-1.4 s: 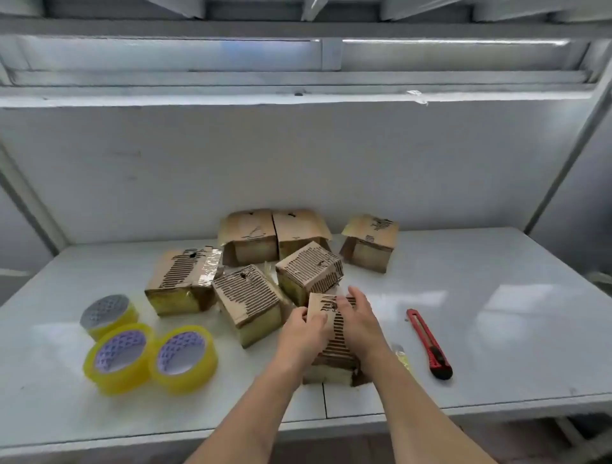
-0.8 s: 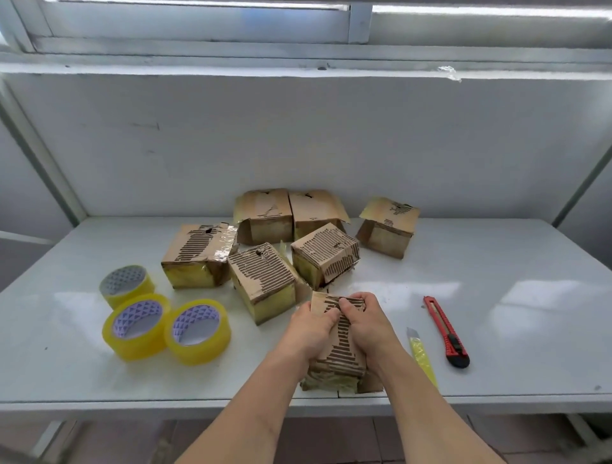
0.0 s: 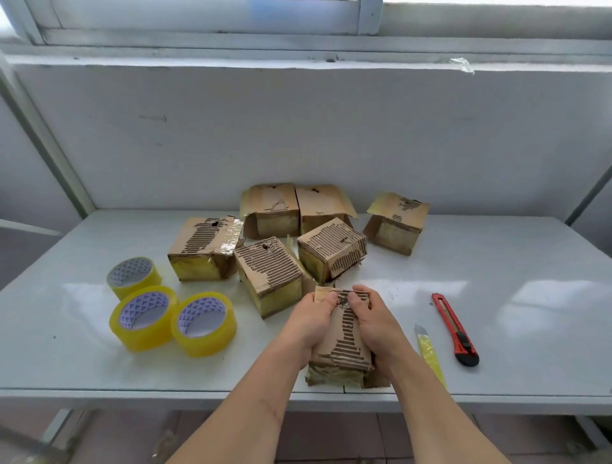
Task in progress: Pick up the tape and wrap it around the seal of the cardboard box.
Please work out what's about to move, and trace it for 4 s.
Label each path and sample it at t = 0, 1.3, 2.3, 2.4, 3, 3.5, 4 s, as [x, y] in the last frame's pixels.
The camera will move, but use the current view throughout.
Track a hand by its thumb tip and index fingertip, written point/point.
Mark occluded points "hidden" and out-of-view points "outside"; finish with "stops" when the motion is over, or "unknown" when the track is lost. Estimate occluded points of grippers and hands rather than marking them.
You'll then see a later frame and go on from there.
yellow tape roll: [204, 323] [204, 323] [320, 284] [334, 275] [359, 269] [369, 278] [364, 275]
left hand: [333, 295]/[335, 303] [285, 284]/[290, 290] [317, 295]/[319, 284] [284, 258]/[297, 257] [309, 265]/[326, 262] [324, 264]/[332, 272] [328, 264]/[329, 281]
right hand: [352, 294]/[349, 290] [330, 261]/[344, 274] [342, 262]/[320, 271] [364, 256]/[336, 260] [363, 256]/[354, 253] [385, 253]/[373, 260] [388, 243]/[380, 278]

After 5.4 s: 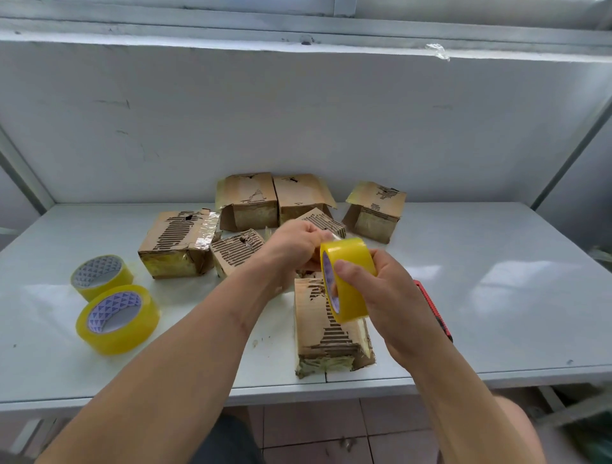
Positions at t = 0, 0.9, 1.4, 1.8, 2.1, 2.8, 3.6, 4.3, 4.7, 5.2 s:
yellow tape roll: [348, 279] [349, 341] [349, 341] [349, 358] [350, 389] [368, 413] [372, 427] [353, 433] [354, 405] [347, 375]
small cardboard box with torn top: [330, 328] [330, 328] [330, 328] [321, 332] [325, 332] [328, 334] [332, 344] [335, 341] [335, 324] [328, 300]
left hand: [325, 234]/[325, 242] [330, 260]/[325, 265] [337, 266]/[324, 264] [358, 278]/[334, 293] [349, 273]/[343, 276] [351, 275]/[344, 274] [339, 349]/[343, 303] [323, 362]/[342, 304] [342, 344]/[339, 283] [345, 312]/[334, 266]
right hand: [336, 259]/[342, 258] [335, 296]/[337, 307] [331, 297]/[337, 309] [334, 316]/[336, 328] [345, 341]/[342, 362] [359, 352]/[357, 382] [357, 370]/[357, 399] [346, 389]/[346, 407] [350, 363]/[347, 382] [336, 347]/[336, 356]

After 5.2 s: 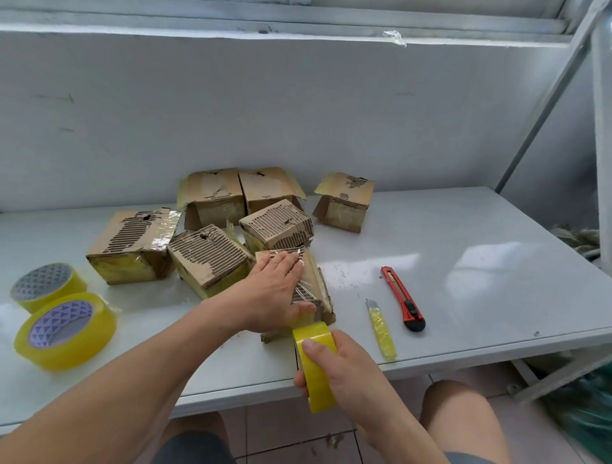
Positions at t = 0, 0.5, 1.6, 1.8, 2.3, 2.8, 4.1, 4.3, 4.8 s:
yellow tape roll: [317, 366] [312, 357] [312, 363] [313, 364] [314, 361] [305, 363] [281, 365] [283, 343] [297, 296]
small cardboard box with torn top: [295, 292] [292, 281] [283, 281] stops
yellow wrapped blade: [381, 329] [381, 329] [338, 293] [333, 305] [323, 314] [372, 299] stops
left hand: [315, 303]/[303, 257] [310, 287]/[296, 250] [302, 321]/[301, 325] [302, 325]/[303, 326] [302, 321]/[304, 323] [305, 315]/[308, 317] [273, 310]/[278, 316] [278, 285]/[284, 291] [285, 214]/[286, 218]
right hand: [304, 338]/[305, 348] [295, 320]/[298, 334] [337, 289]/[332, 293] [319, 300]/[316, 297] [328, 309]/[330, 313] [293, 293]/[286, 272] [302, 313]/[302, 338] [258, 342]/[263, 345] [279, 261]/[286, 273]

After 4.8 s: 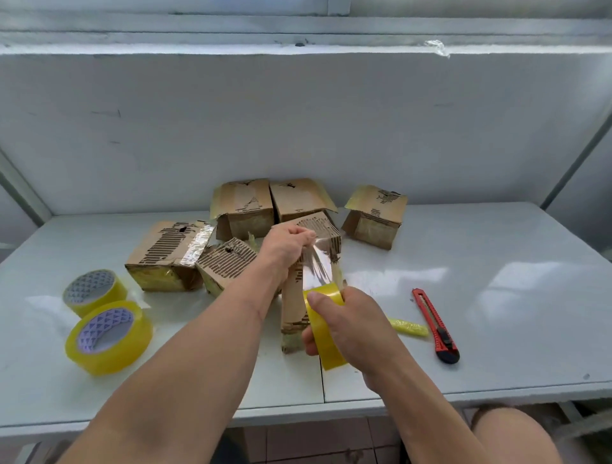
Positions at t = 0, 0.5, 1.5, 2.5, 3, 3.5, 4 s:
yellow tape roll: [327, 326] [340, 330] [337, 328] [335, 395] [333, 402] [333, 400] [333, 406]
small cardboard box with torn top: [308, 303] [308, 303] [308, 303] [319, 322] stops
left hand: [315, 233]/[316, 238] [313, 243]/[314, 253] [306, 259]/[314, 263] [347, 264]/[331, 268] [350, 276]/[330, 272] [359, 332]/[326, 271] [355, 327]/[330, 279]
right hand: [310, 290]/[317, 300] [316, 288]/[326, 306] [313, 286]/[324, 304] [324, 350]/[328, 371] [320, 359]/[329, 378] [314, 363]/[322, 365] [314, 368]/[324, 379]

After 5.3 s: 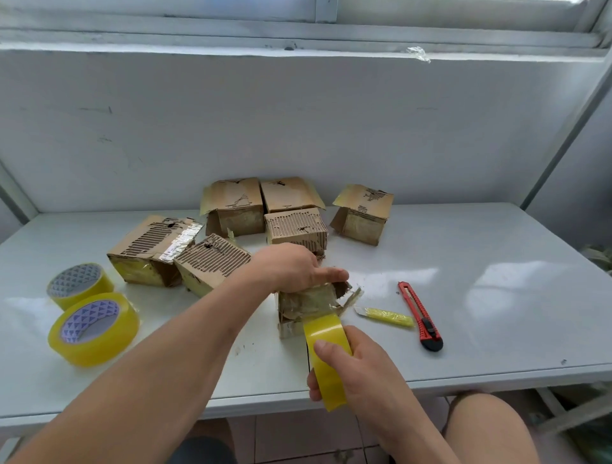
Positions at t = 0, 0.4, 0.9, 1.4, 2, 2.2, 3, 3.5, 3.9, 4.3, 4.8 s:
yellow tape roll: [328, 361] [321, 343] [321, 348] [316, 332] [319, 343] [326, 337] [330, 379] [327, 363] [325, 373] [328, 377] [330, 386]
small cardboard box with torn top: [312, 299] [310, 294] [317, 285] [310, 281] [312, 308] [316, 306] [308, 290] [316, 295] [315, 303] [316, 305] [318, 309]
left hand: [351, 270]/[308, 286] [338, 262]/[309, 253] [352, 265]/[321, 255] [338, 273]/[305, 241] [343, 283]/[321, 256] [352, 281]/[325, 257] [338, 266]/[314, 266] [340, 257]/[307, 249] [333, 279]/[308, 272] [356, 316]/[310, 263] [342, 308]/[320, 287]
right hand: [316, 338]/[315, 346] [306, 325]/[308, 329] [307, 329]/[312, 335] [302, 321]/[306, 324] [301, 331]/[310, 329] [307, 315]/[315, 320] [316, 338]/[324, 361] [316, 321]/[321, 345] [313, 344]/[318, 355] [317, 350]/[324, 360] [315, 350]/[324, 366]

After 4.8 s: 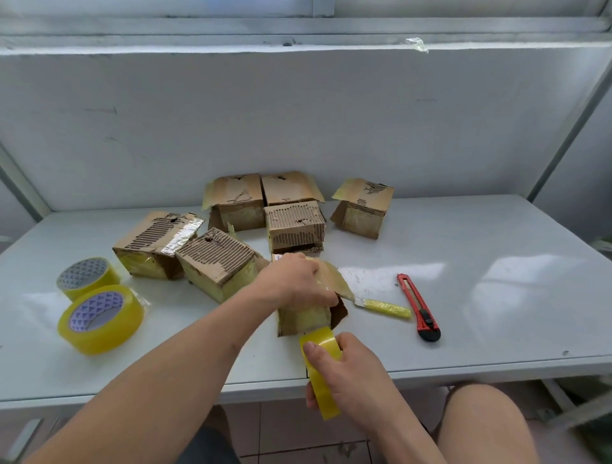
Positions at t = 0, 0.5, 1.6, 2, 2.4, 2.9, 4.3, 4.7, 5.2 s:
yellow tape roll: [322, 372] [319, 374] [319, 354] [314, 350] [312, 344] [310, 349] [322, 356] [317, 353] [316, 354]
small cardboard box with torn top: [310, 297] [299, 298] [306, 298] [303, 288] [300, 283] [298, 287] [307, 297] [302, 288] [301, 276]
left hand: [338, 298]/[317, 278] [328, 283]/[308, 288] [336, 259]/[309, 262] [351, 287]/[303, 255] [333, 269]/[307, 250] [326, 254]/[298, 255] [328, 247]/[304, 244] [336, 294]/[304, 251] [332, 267]/[301, 238]
right hand: [307, 338]/[317, 353] [305, 329]/[315, 355] [303, 325]/[307, 333] [295, 327]/[302, 329] [296, 317]/[302, 329] [296, 316]/[300, 330] [303, 320]/[311, 337] [304, 325]/[306, 338] [303, 312]/[305, 333]

